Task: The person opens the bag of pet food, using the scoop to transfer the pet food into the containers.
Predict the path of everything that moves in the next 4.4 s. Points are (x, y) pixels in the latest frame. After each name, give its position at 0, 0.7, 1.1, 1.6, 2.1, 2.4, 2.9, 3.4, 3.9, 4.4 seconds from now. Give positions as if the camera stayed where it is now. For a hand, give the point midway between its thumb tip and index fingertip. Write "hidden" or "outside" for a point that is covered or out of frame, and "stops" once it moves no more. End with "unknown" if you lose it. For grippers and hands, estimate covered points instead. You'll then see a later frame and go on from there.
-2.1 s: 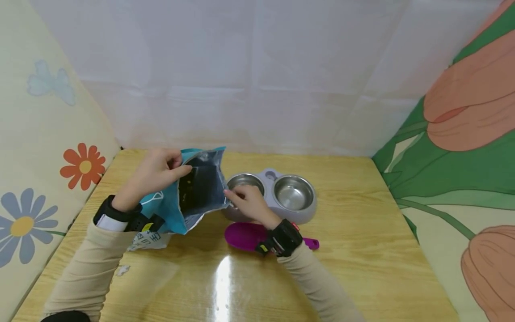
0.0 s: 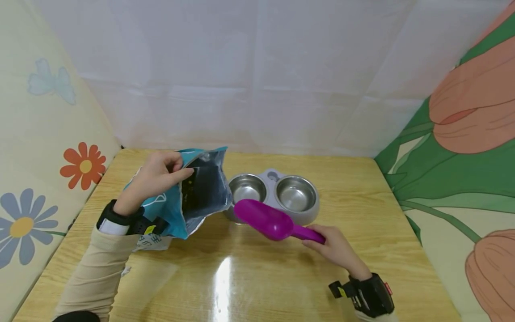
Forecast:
magenta plastic scoop: (274, 224) (253, 201) (236, 199) (215, 197) (208, 202) (203, 204) (193, 205) (187, 207) (183, 208) (186, 206)
right hand: (313, 240) (301, 218) (282, 210) (255, 202) (240, 202) (229, 201) (211, 199) (201, 197) (202, 200) (212, 201)

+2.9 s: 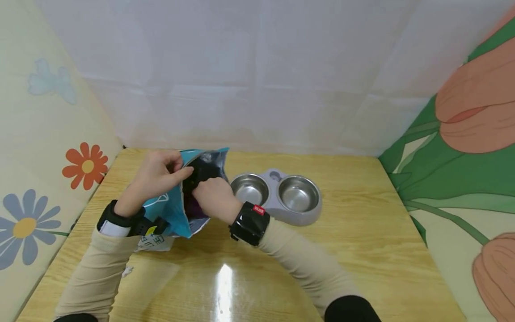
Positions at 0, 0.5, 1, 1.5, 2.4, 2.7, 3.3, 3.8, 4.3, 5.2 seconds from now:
magenta plastic scoop: (196, 207) (190, 208) (186, 208) (191, 206) (206, 197) (206, 197) (214, 195) (233, 188) (254, 188) (273, 190)
right hand: (214, 199) (203, 198) (204, 201) (215, 201) (236, 200) (239, 202) (252, 199) (276, 195) (298, 197) (311, 198)

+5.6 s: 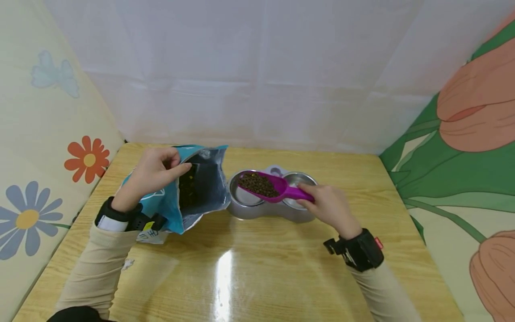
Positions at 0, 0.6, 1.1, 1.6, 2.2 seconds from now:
right hand: (307, 195) (302, 197) (299, 190) (302, 183) (300, 174)

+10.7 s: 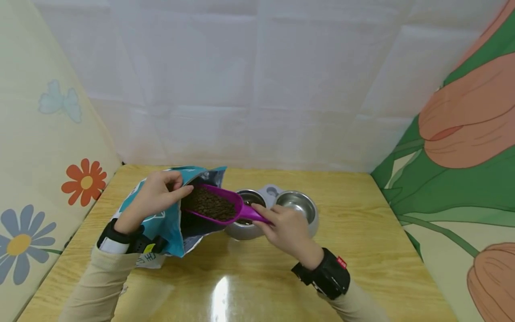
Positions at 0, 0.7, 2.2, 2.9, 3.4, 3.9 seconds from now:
magenta plastic scoop: (224, 206) (273, 201) (320, 214) (323, 208) (329, 202) (325, 207)
right hand: (264, 214) (312, 216) (354, 219) (357, 208) (359, 201) (363, 216)

